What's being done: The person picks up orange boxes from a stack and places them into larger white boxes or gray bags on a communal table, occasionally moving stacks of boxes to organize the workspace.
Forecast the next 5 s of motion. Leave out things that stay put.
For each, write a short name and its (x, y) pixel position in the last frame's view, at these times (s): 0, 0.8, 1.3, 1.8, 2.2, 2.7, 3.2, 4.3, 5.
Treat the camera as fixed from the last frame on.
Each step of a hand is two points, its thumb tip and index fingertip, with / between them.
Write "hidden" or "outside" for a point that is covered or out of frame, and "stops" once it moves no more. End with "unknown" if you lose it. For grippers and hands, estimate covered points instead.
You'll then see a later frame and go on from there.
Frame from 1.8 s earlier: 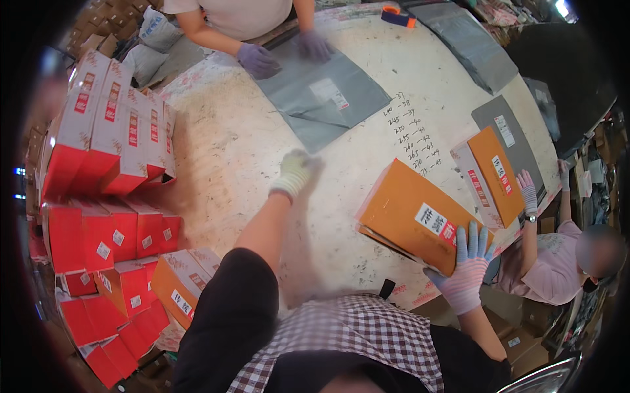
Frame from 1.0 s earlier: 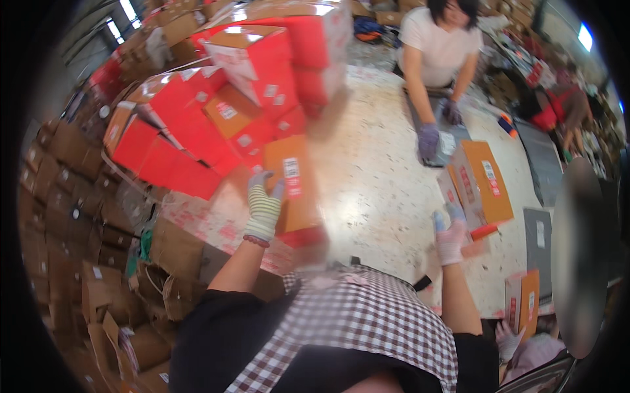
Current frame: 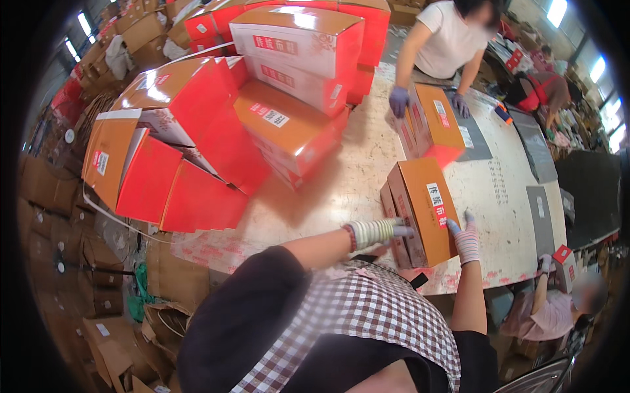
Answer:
pair of stacked orange shoe boxes: (421, 213) (419, 208) (469, 208) stops
orange shoe box: (285, 123) (284, 124) (291, 162) (307, 242) (358, 179) (363, 190) (366, 201) (423, 200) (423, 200)
orange shoe box: (287, 165) (287, 165) (287, 165) (287, 165) (287, 165) (287, 165) (287, 165) (285, 143) (331, 226)
left hand: (407, 238)/(408, 214) (288, 127)/(289, 143) (304, 212)/(292, 187) (292, 266)/(310, 217) (336, 185)/(337, 147) (330, 208)/(344, 175) (331, 186)/(315, 162) (294, 173)/(293, 170) (283, 262)/(293, 202)
right hand: (448, 222)/(462, 212) (424, 205)/(443, 192) (389, 197)/(394, 180) (334, 260)/(329, 210) (398, 205)/(410, 157) (356, 210)/(379, 166) (352, 219)/(367, 189) (333, 210)/(334, 191) (330, 254)/(312, 211)

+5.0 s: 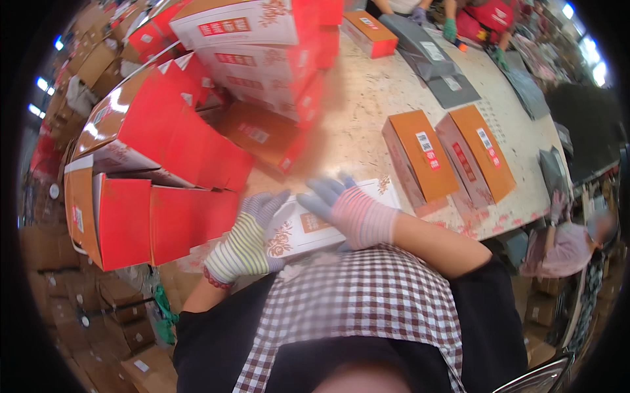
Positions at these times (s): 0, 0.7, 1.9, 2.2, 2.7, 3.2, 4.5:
pair of stacked orange shoe boxes: (475, 157) (475, 157) (519, 139) (547, 100) stops
orange shoe box: (419, 157) (419, 157) (461, 155) (516, 117) stops
orange shoe box: (330, 218) (390, 162) (482, 137) (528, 101) stops
orange shoe box: (246, 25) (246, 25) (246, 25) (246, 25) (247, 7) (433, 90) (504, 168)
left hand: (291, 259)/(283, 193) (356, 176)/(356, 142) (286, 217)/(287, 218) (312, 169)/(299, 157) (274, 50)/outside (456, 184)/(481, 175) (420, 102)/(394, 88)
right hand: (337, 237)/(307, 197) (370, 182)/(390, 137) (462, 185)/(462, 184) (486, 155)/(489, 155) (464, 174)/(470, 161) (469, 124)/(424, 142) (487, 183)/(500, 163)

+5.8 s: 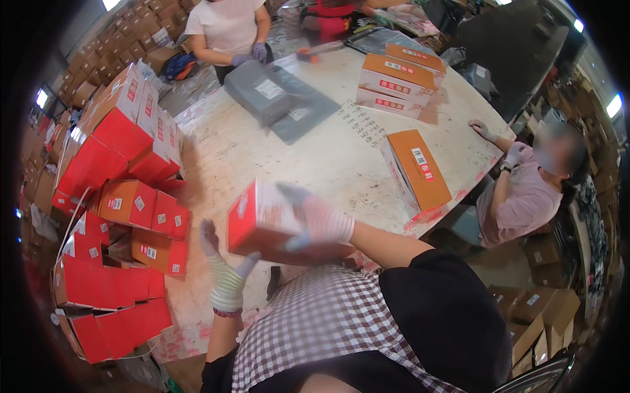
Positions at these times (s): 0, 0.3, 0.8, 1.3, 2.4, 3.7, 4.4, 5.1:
orange shoe box: (281, 224) (276, 203) (305, 199) (381, 172) stops
orange shoe box: (128, 203) (128, 203) (128, 203) (121, 207) (276, 251) (361, 180) (354, 181) (356, 185)
orange shoe box: (162, 214) (162, 214) (162, 214) (162, 214) (162, 214) (162, 214) (168, 220) (246, 227)
left hand: (265, 252)/(222, 220) (261, 216)/(247, 202) (301, 233)/(292, 193) (126, 220)/(139, 210) (262, 296)/(250, 259) (198, 192)/(182, 197) (188, 248)/(159, 233) (222, 254)/(194, 245)
right hand: (283, 249)/(272, 196) (283, 206)/(292, 155) (313, 219)/(304, 168) (384, 189)/(395, 164) (289, 263)/(257, 239) (351, 203)/(364, 172) (343, 203)/(351, 180) (265, 248)/(263, 203)

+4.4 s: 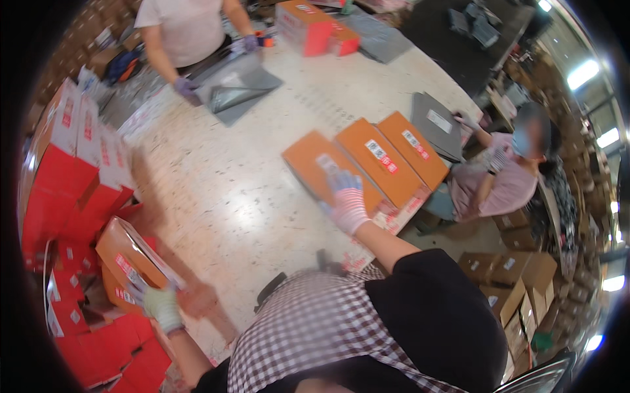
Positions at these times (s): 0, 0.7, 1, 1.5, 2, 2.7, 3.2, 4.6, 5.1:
orange shoe box: (118, 292) (118, 292) (118, 292) (118, 292) (118, 292) (118, 292) (118, 292) (118, 292) (174, 330)
orange shoe box: (138, 257) (231, 265) (225, 243) (303, 165) (320, 169) (336, 174) stops
orange shoe box: (137, 279) (137, 279) (137, 279) (137, 279) (113, 256) (121, 261) (199, 266) (304, 208) (302, 203)
left hand: (165, 280)/(131, 271) (205, 282)/(172, 277) (229, 253)/(215, 226) (315, 235)/(303, 191) (138, 231)/(123, 250) (149, 235)/(144, 238) (221, 312)/(216, 306) (169, 253)/(140, 262) (229, 333)/(193, 318)
right hand: (324, 203)/(330, 177) (253, 272)/(240, 220) (258, 251)/(247, 195) (331, 212)/(311, 155) (325, 191)/(319, 181) (284, 241)/(274, 230) (270, 249)/(260, 230) (307, 224)/(306, 192) (261, 271)/(243, 249)

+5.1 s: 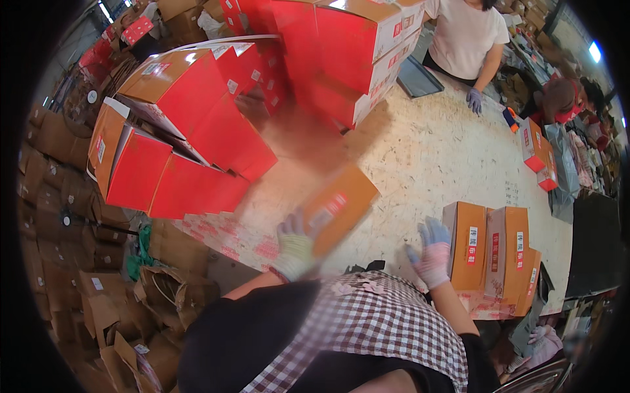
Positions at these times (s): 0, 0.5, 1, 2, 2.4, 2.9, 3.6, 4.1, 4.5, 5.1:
orange shoe box: (335, 208) (371, 222) (442, 231) (489, 241) stops
orange shoe box: hidden hidden hidden hidden hidden (231, 80) (226, 84) (240, 89) (288, 87) (269, 81)
orange shoe box: hidden hidden hidden hidden (216, 73) (216, 73) (202, 100) (212, 132) (281, 159) (308, 170)
stack of orange shoe boxes: (162, 177) (162, 177) (162, 177) (162, 177) (152, 172) (154, 166) (152, 163) (147, 176) (158, 187) (159, 190)
white plastic strap: hidden hidden hidden (144, 98) (144, 98) (144, 98) (195, 84) (181, 127) (192, 163) (211, 190)
left hand: (323, 255)/(319, 216) (362, 239)/(348, 204) (423, 260)/(432, 208) (172, 237)/(171, 235) (206, 220)/(209, 215) (248, 219)/(250, 216) (243, 215)/(244, 212) (235, 217)/(236, 214) (198, 232)/(198, 227) (163, 256)/(162, 250)
right hand: (409, 250)/(422, 226) (389, 230)/(397, 194) (441, 257)/(475, 220) (290, 104)/(294, 93) (281, 104)/(283, 99) (285, 107)/(287, 100) (282, 91)/(283, 86) (273, 122)/(274, 114) (289, 166)/(290, 154) (327, 148)/(337, 132)

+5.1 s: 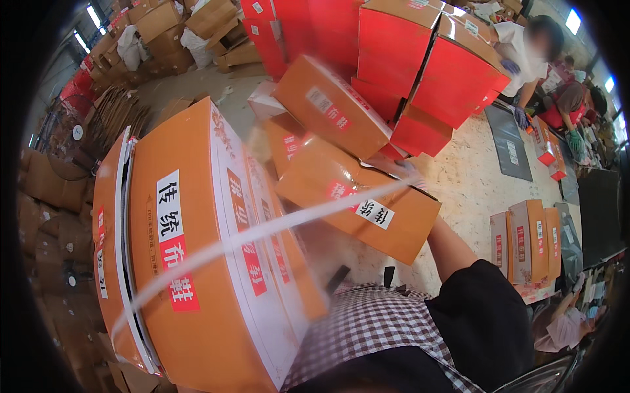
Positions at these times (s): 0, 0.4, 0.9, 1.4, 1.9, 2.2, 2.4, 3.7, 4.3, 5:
orange shoe box: (330, 106) (328, 100) (330, 94) (352, 121) (527, 199) (539, 237) (550, 246) (553, 240) stops
orange shoe box: (359, 198) (355, 176) (322, 167) (392, 242) (392, 242) (392, 242) (392, 242) (441, 193) (456, 213) (465, 247)
stack of orange shoe boxes: (202, 255) (198, 244) (204, 230) stops
white plastic strap: (251, 236) (307, 264) (395, 231) (414, 266) (329, 326) hidden hidden hidden hidden hidden
left hand: (219, 327)/(212, 319) (220, 329)/(212, 320) (320, 336)/(316, 322) (320, 368)/(316, 360) (411, 380)/(387, 359) (526, 243)/(518, 219) (525, 261)/(524, 232) (515, 232)/(532, 193) (510, 257)/(507, 242) (348, 163)/(302, 150)
right hand: (391, 177)/(399, 159) (385, 128)/(372, 127) (376, 117)/(346, 127) (375, 159)/(383, 115) (550, 247)/(535, 209) (541, 270)/(544, 243) (534, 272)/(559, 242) (521, 264)/(522, 230) (521, 259)/(539, 227) (466, 270)/(482, 245)

